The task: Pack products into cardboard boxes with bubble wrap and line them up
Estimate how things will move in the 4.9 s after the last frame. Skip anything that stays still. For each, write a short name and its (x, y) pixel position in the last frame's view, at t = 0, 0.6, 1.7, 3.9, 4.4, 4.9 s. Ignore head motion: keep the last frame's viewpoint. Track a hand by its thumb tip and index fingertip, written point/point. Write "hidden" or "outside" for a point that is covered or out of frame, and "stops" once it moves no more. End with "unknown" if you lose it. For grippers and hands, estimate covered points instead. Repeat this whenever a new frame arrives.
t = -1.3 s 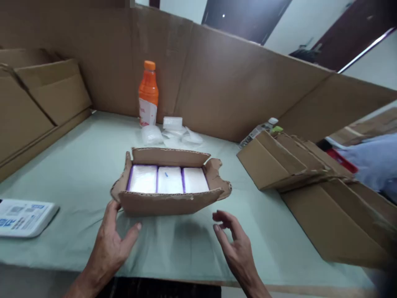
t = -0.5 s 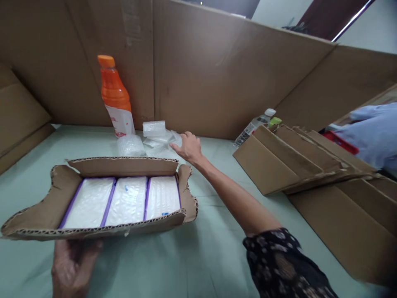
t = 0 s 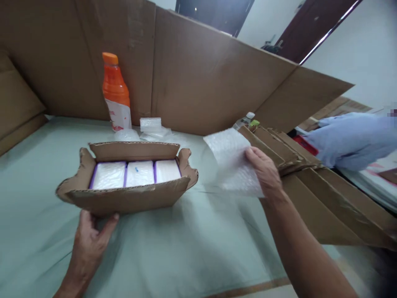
cardboard box with white and purple packs: (130, 180) (135, 184) (157, 176) (162, 170) stops
wide bubble wrap sheet: (233, 161) (154, 289) (145, 244) (160, 155) (163, 157) (163, 157)
left hand: (114, 211)/(101, 199) (134, 264)/(132, 240) (128, 194)/(117, 181) unknown
right hand: (243, 149)/(235, 153) (167, 277)/(158, 267) (182, 188)/(182, 183) (194, 162)/(188, 162) (194, 152)/(188, 158) (214, 180)/(212, 169)

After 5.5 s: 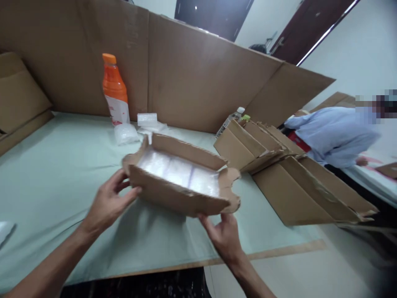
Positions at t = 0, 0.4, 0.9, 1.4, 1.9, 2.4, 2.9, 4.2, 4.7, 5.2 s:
cardboard box with white and purple packs: (180, 178) (142, 187) (269, 210) (281, 192) (272, 189) stops
cardboard box with white carton: outside outside outside outside outside outside outside (126, 152) (124, 152) (125, 157)
wide bubble wrap sheet: (179, 172) (146, 186) hidden hidden hidden hidden hidden hidden hidden hidden
small bubble wrap sheet: hidden (161, 139) (161, 139) (161, 139) (161, 139) (161, 139) (161, 139) (161, 139) (177, 146) hidden
left hand: (143, 183)/(139, 170) (103, 206)/(97, 190) (177, 215)/(176, 200) (175, 220)/(175, 213) (154, 220)/(162, 211) outside outside (116, 178)/(96, 166) (117, 181)/(100, 171) (112, 183)/(100, 178)
right hand: (199, 207)/(204, 197) (169, 238)/(197, 182) (275, 239)/(330, 233) (281, 219)/(325, 218) (189, 219)/(186, 207) (118, 194)/(113, 183) (119, 194)/(113, 185) (164, 152)/(160, 151) (174, 143)/(171, 144) (177, 175)/(174, 157)

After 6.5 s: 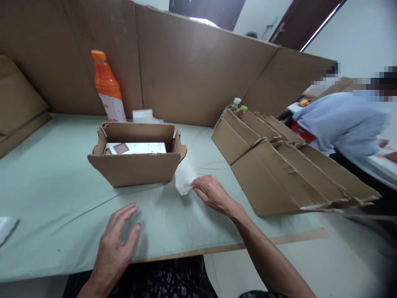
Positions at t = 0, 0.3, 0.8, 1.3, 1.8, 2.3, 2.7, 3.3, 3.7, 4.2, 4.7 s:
small bubble wrap sheet: hidden (182, 202) (179, 198) (178, 211) (175, 219) (167, 221) (178, 232) (201, 155) (183, 147) (179, 151) (175, 155)
left hand: (136, 221)/(137, 207) (169, 239)/(178, 218) (171, 224)/(171, 206) (170, 226)/(174, 211) (166, 227)/(168, 213) (169, 236)/(164, 215) (177, 241)/(172, 217) (149, 217)/(148, 203) (148, 222)/(152, 214) (144, 222)/(150, 216) (113, 173)/(103, 162)

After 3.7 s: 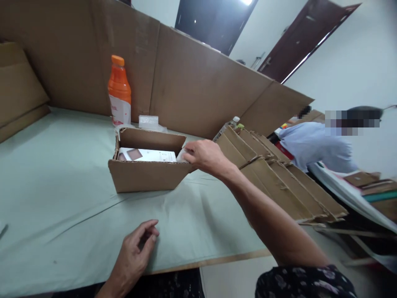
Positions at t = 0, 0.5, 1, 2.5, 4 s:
cardboard box with white carton: (151, 164) (151, 164) (149, 164) (225, 151) (224, 150)
cardboard box with red snack packets: (19, 81) (19, 81) (19, 81) hidden (0, 86)
left hand: (155, 232)/(157, 224) (151, 233)/(155, 226) (123, 179)/(111, 166) (211, 167)/(210, 157) outside
right hand: (190, 153)/(191, 157) (183, 154)/(181, 157) (178, 181)/(180, 169) (220, 182)/(224, 174) (154, 227)/(145, 213)

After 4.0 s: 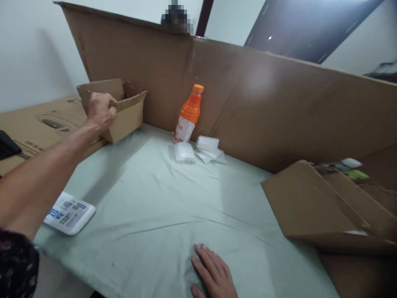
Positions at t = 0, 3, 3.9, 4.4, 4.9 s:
cardboard box with red snack packets: (118, 112) (192, 191) (211, 172) stops
long bubble wrap strip: (184, 153) (184, 153) (233, 228) (218, 286) (216, 275)
left hand: (114, 104)/(113, 104) (168, 212)/(156, 199) (198, 282)/(200, 247) outside outside
right hand: (194, 281)/(188, 257) (214, 227)/(217, 201) (238, 252)/(228, 247) outside/(214, 276) (225, 275)/(218, 256)

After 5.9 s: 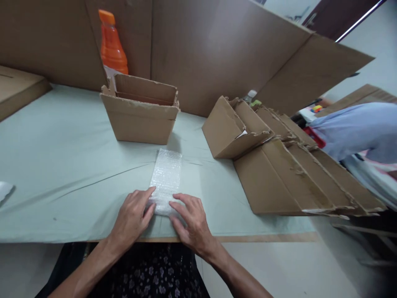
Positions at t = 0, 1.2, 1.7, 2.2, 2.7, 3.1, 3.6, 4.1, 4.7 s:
cardboard box with red snack packets: (141, 112) (141, 112) (141, 112) (141, 112) (142, 121) (135, 162) (130, 163) (150, 167) (168, 171)
long bubble wrap strip: (165, 184) (152, 190) (154, 212) (167, 201) (187, 184) (216, 143) (133, 175) (147, 173) (177, 188)
left hand: (153, 202)/(157, 189) (145, 200)/(142, 187) (152, 206)/(140, 186) (140, 148)/(140, 132) (129, 133)/(137, 135) (100, 192)/(120, 186) (93, 193)/(108, 188) unknown
right hand: (171, 214)/(165, 203) (162, 210)/(157, 203) (164, 209)/(163, 192) (167, 196)/(169, 194) (191, 180)/(191, 182) (221, 147)/(223, 135) (148, 171)/(147, 179) (196, 169)/(193, 161) (194, 206)/(196, 193)

